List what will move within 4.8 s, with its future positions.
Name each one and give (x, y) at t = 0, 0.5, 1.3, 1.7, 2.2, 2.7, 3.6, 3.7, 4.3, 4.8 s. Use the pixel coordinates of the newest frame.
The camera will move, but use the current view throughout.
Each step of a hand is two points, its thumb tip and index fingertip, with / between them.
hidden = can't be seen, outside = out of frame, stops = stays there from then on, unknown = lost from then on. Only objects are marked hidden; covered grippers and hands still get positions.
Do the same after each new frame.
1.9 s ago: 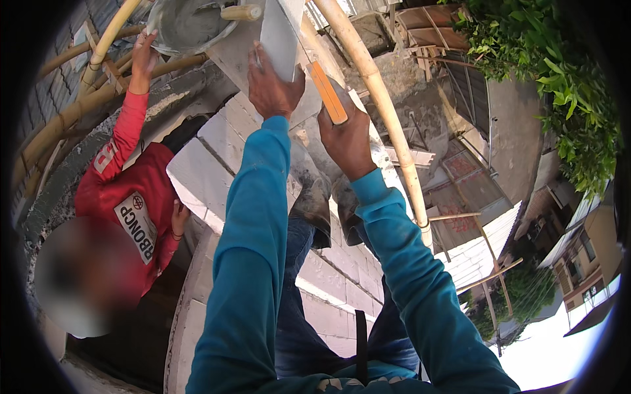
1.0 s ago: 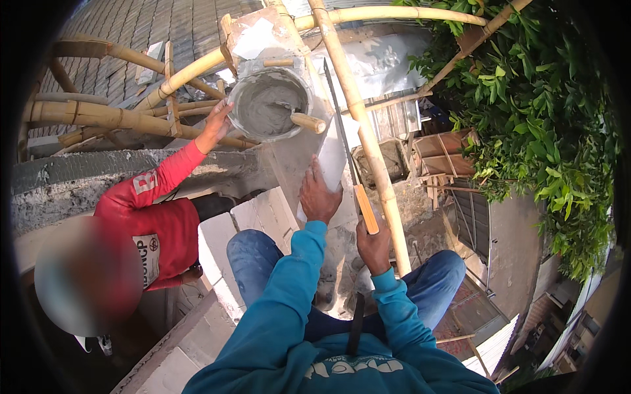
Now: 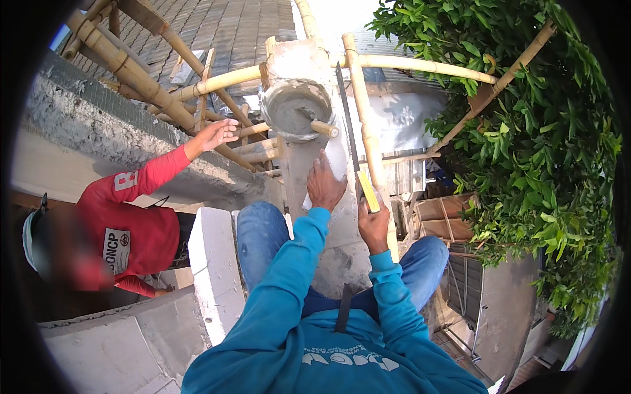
hand saw with orange handle: (355, 156) (355, 160) (360, 181) (360, 184) (360, 183) (366, 216) (365, 226) (357, 171) (356, 170) (357, 177)
left hand: (344, 176)/(319, 151) (338, 163)/(319, 147) (339, 177)/(321, 145) (342, 175)/(322, 143) (344, 178)/(323, 143) stops
right hand: (363, 202)/(365, 187) (365, 204)/(369, 191) (360, 228)/(367, 211) (358, 235)/(369, 214) (369, 236)/(373, 224) (371, 254)/(374, 240) (370, 252)/(376, 235) (363, 226)/(368, 208) (360, 224)/(365, 212) (352, 227)/(359, 215)

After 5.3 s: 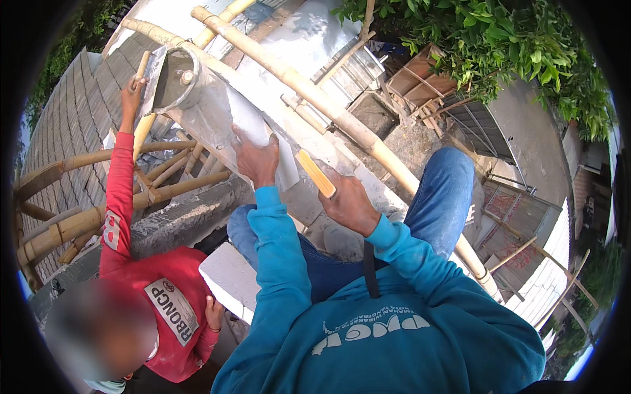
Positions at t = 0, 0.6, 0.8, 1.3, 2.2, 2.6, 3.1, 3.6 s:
hand saw with orange handle: (291, 144) (310, 169) (269, 123) (275, 128) (272, 110) (268, 115) (294, 147) (295, 143)
white lightweight concrete block: (258, 126) (257, 133) (250, 124) (248, 127) (248, 113) stops
left hand: (273, 139)/(230, 126) (273, 138)/(230, 128) (272, 135)/(229, 127) (268, 135)/(224, 128) (267, 120)/(226, 116) (255, 119)/(218, 113) (259, 117)/(217, 105) (260, 121)/(219, 107)
right hand: (328, 194)/(321, 168) (336, 207)/(333, 178) (302, 169)/(299, 147) (308, 186)/(302, 159) (305, 158)/(304, 141) (291, 161)/(293, 146) (322, 206)/(320, 171) (313, 195)/(312, 161)

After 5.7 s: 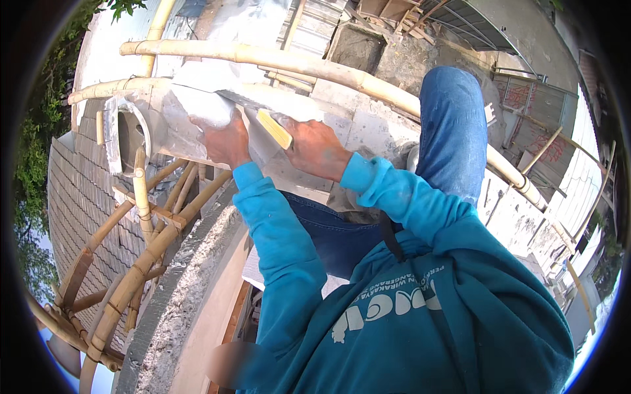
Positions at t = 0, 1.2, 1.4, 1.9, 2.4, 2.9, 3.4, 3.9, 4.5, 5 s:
hand saw with orange handle: (250, 105) (238, 94) (274, 113) (285, 120) (288, 109) (236, 89) (243, 103) (280, 130) (246, 104) (244, 104)
white lightweight concrete block: (217, 106) (212, 102) (221, 103) (220, 106) (230, 104) (210, 101) (215, 111) (223, 119) (221, 113) (218, 115)
left hand: (238, 109)/(192, 121) (234, 107)/(187, 118) (234, 108)/(188, 119) (230, 108)/(187, 122) (238, 102)/(190, 114) (229, 102)/(198, 120) (231, 110)/(188, 126) (224, 119)/(186, 134) stops
right hand: (300, 152)/(291, 132) (285, 132)/(275, 108) (319, 159)/(311, 133) (325, 162)/(313, 124) (327, 145)/(312, 113) (269, 115)/(265, 102) (276, 134)/(274, 120) (327, 170)/(312, 145) (296, 142)/(290, 126) (289, 137)/(284, 122)

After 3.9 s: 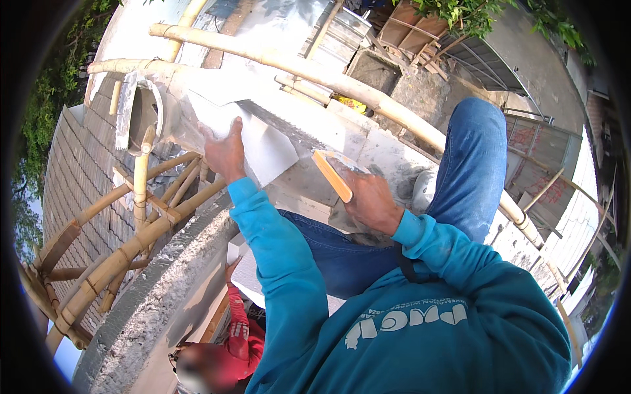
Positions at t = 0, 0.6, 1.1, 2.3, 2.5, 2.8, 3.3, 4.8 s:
hand saw with orange handle: (296, 138) (265, 107) (264, 106) (302, 129) (267, 99) (273, 99) (274, 98) (279, 102)
white lightweight concrete block: (240, 118) (239, 111) (235, 113) (246, 107) (239, 101) (241, 97) (246, 96) (253, 103)
left hand: (241, 117)/(200, 125) (246, 113)/(201, 120) (244, 114)/(200, 121) (249, 111)/(204, 118) (251, 107)/(205, 112) (256, 103)/(208, 109) (252, 75)/(200, 86) (243, 75)/(200, 69)
right hand: (337, 185)/(326, 157) (309, 154)/(305, 136) (302, 147)/(300, 132) (331, 172)/(324, 141) (299, 136)/(301, 128) (302, 130)/(300, 115) (301, 126)/(297, 107) (314, 143)/(309, 126)

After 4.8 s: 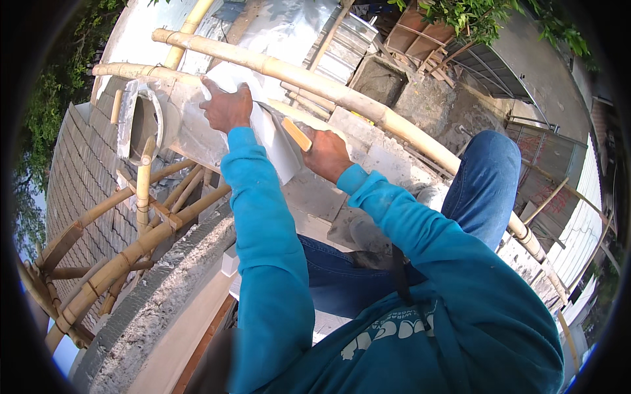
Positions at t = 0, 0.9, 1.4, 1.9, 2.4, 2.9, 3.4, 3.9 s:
hand saw with orange handle: (278, 116) (276, 114) (344, 170) (314, 126) (274, 118) (285, 136) (283, 123) (270, 118)
white lightweight concrete block: (252, 116) (247, 106) (274, 158) (260, 163) (226, 115) (244, 124) (246, 114) (246, 118)
left hand: (242, 88)/(199, 81) (245, 88)/(201, 84) (319, 166)/(265, 185) (310, 147)/(249, 157) (238, 97)/(190, 99) (227, 98)/(188, 100) (237, 93)/(196, 91) (234, 94)/(193, 93)
right hand: (314, 159)/(309, 141) (306, 145)/(301, 122) (344, 179)/(340, 152) (347, 167)/(340, 143) (306, 140)/(297, 119) (328, 175)/(321, 154) (323, 160)/(317, 143) (307, 155)/(305, 146)

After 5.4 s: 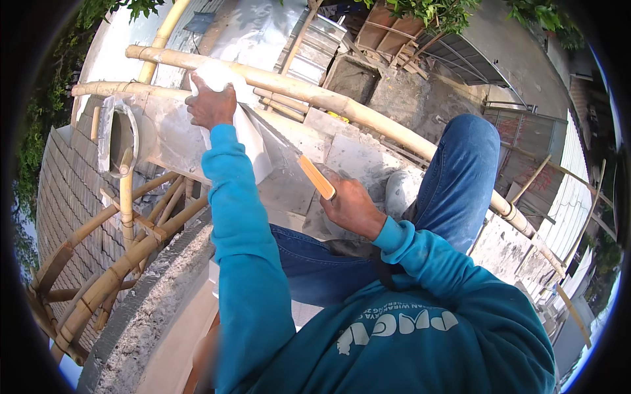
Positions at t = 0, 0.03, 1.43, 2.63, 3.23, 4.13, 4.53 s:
hand saw with orange handle: (283, 141) (282, 142) (281, 137) (241, 140) (268, 160) (288, 167) (351, 187)
white lightweight concrete block: (237, 118) (237, 118) (239, 115) (208, 151) (209, 161) (212, 174) (211, 166)
left hand: (229, 86)/(194, 76) (230, 84)/(194, 74) (227, 86)/(191, 73) (188, 132)/(148, 149) (186, 147)/(156, 156) (174, 162)/(150, 175) (179, 153)/(153, 162)
right hand: (318, 200)/(314, 175) (316, 194)/(311, 168) (305, 171)/(308, 161) (282, 157)/(267, 141) (319, 177)/(311, 167) (363, 196)/(355, 186) (451, 205)/(423, 184)

